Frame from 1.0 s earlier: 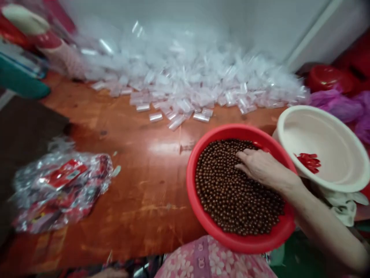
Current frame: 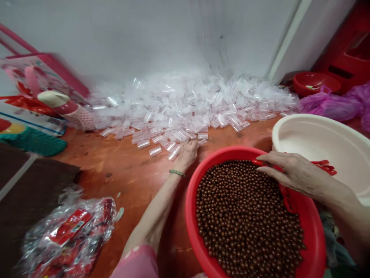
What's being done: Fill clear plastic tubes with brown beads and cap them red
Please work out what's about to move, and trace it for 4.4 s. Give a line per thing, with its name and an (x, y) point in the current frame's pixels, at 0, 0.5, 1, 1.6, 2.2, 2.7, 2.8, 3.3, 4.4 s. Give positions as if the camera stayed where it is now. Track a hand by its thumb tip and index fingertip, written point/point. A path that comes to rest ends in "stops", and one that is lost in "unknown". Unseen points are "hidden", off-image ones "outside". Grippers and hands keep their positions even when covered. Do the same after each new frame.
clear plastic tube: (201, 142) (218, 166) (251, 161) (240, 180) (230, 196) (230, 202) (231, 197) (232, 193) (224, 196)
clear plastic tube: hidden (213, 173) (221, 181) (226, 171) (230, 175) stops
left hand: (196, 146)/(200, 144) (211, 174)/(221, 175) (219, 184)/(221, 192) (213, 177)/(217, 177) (219, 193)/(223, 173) (228, 205)/(229, 179) (228, 205)/(229, 180) (228, 206)/(229, 179) (227, 205)/(232, 199)
right hand: (260, 167)/(255, 164) (219, 178)/(210, 161) (245, 170)/(240, 161) (235, 200)/(230, 201) (230, 213)/(219, 196) (233, 217)/(224, 201) (233, 216)/(224, 200) (233, 210)/(221, 191) (234, 203)/(228, 193)

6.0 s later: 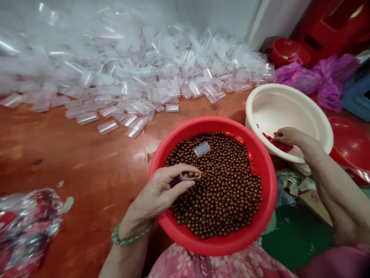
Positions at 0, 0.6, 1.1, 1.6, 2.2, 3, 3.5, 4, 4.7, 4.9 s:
clear plastic tube: (190, 176) (173, 167) (183, 168) (173, 166) (176, 169) (178, 166) (175, 163) (163, 163) (158, 165) (160, 165)
red plastic flip cap: (277, 137) (242, 129) (185, 143) (181, 149) (189, 139) (179, 159) (191, 150) (184, 149) (177, 147) (178, 146)
left hand: (195, 181)/(200, 174) (176, 172)/(186, 166) (185, 171)/(190, 170) (175, 170)/(185, 165) (182, 171)/(188, 164) (183, 168)/(188, 170) (181, 167)/(186, 162) (168, 173)/(176, 154) (150, 159)/(173, 155) (152, 159)/(174, 154)
right hand: (271, 137)/(278, 141) (236, 116)/(236, 112) (181, 142)/(178, 134) (180, 152)/(173, 143) (188, 134)/(181, 132) (187, 160)/(173, 164) (198, 152)/(184, 152) (191, 150)/(176, 148) (188, 148)/(168, 142) (189, 146)/(169, 141)

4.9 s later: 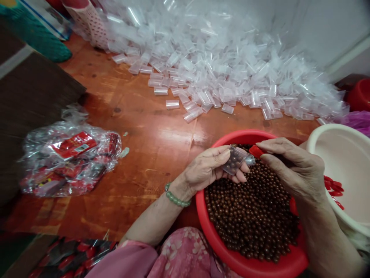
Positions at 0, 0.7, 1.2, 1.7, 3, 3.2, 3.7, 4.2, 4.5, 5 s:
red plastic flip cap: (256, 151) (257, 154) (250, 157) (254, 159) (242, 146) (241, 145) (238, 147) (239, 148) (242, 149) (240, 144)
left hand: (234, 154)/(247, 156) (245, 173)/(256, 162) (248, 172)/(255, 165) (244, 168)/(252, 160) (239, 157)/(249, 160) (238, 157)/(249, 159) (236, 153)/(245, 159) (231, 147)/(246, 142) (233, 149)/(247, 142) (236, 153)/(248, 152)
right hand: (260, 156)/(257, 145) (262, 159)/(260, 148) (255, 164)/(249, 155) (260, 166)/(252, 158) (246, 149)/(243, 145) (244, 148)/(242, 146) (239, 157)/(237, 150) (246, 168)/(238, 141) (255, 151)/(263, 139) (221, 176)/(239, 132)

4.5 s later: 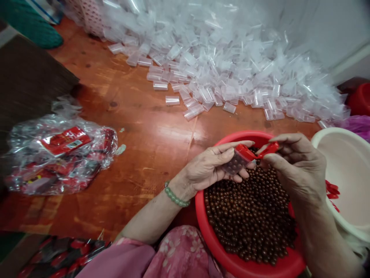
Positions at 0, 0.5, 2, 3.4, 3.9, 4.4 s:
clear plastic tube: (236, 162) (237, 161) (243, 157) (214, 196) outside hidden
clear plastic tube: (251, 166) (251, 166) (251, 166) (251, 166) (246, 160) (251, 165)
red plastic flip cap: (246, 152) (244, 147) (249, 143) (215, 179) (91, 266) hidden
left hand: (237, 152)/(252, 145) (240, 156)/(253, 156) (237, 148)/(250, 147) (225, 206)/(224, 188) (113, 256)/(109, 247) unknown
right hand: (260, 155)/(269, 143) (223, 179)/(244, 135) (234, 161)/(247, 131) (232, 187)/(239, 145) (250, 163)/(240, 154) (250, 167)/(248, 167)

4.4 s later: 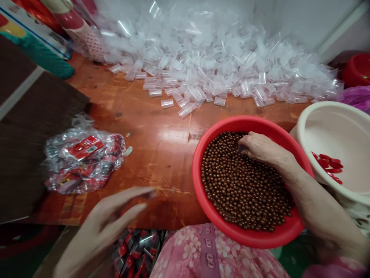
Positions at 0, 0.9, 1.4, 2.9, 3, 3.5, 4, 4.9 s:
clear plastic tube: (243, 148) (235, 169) (232, 161) (231, 155) (230, 154) (226, 151) (217, 142) (222, 148)
right hand: (243, 150)/(241, 151) (229, 166)/(233, 168) (222, 160)/(228, 168) unknown

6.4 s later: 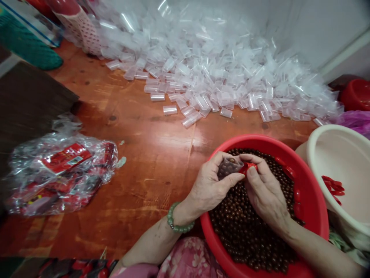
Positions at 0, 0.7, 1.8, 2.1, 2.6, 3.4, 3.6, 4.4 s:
clear plastic tube: (230, 166) (238, 170) (240, 176) (241, 173) (238, 171) (238, 171) (234, 166) (235, 167)
red plastic flip cap: (249, 168) (273, 151) (251, 170) (250, 166) (243, 163) (239, 160) (235, 156) (239, 158)
left hand: (245, 175)/(238, 166) (244, 176)/(249, 170) (250, 183)/(257, 181) (247, 180)/(249, 183) (246, 176)/(246, 180) (249, 172)/(249, 176) (244, 168)/(242, 180) (244, 170)/(245, 174)
right hand: (250, 169)/(240, 159) (271, 150)/(266, 136) (250, 173)/(251, 162) (250, 171)/(252, 161) (236, 182)/(244, 159) (227, 179)/(236, 153) (225, 179)/(234, 149) (244, 161)/(242, 156)

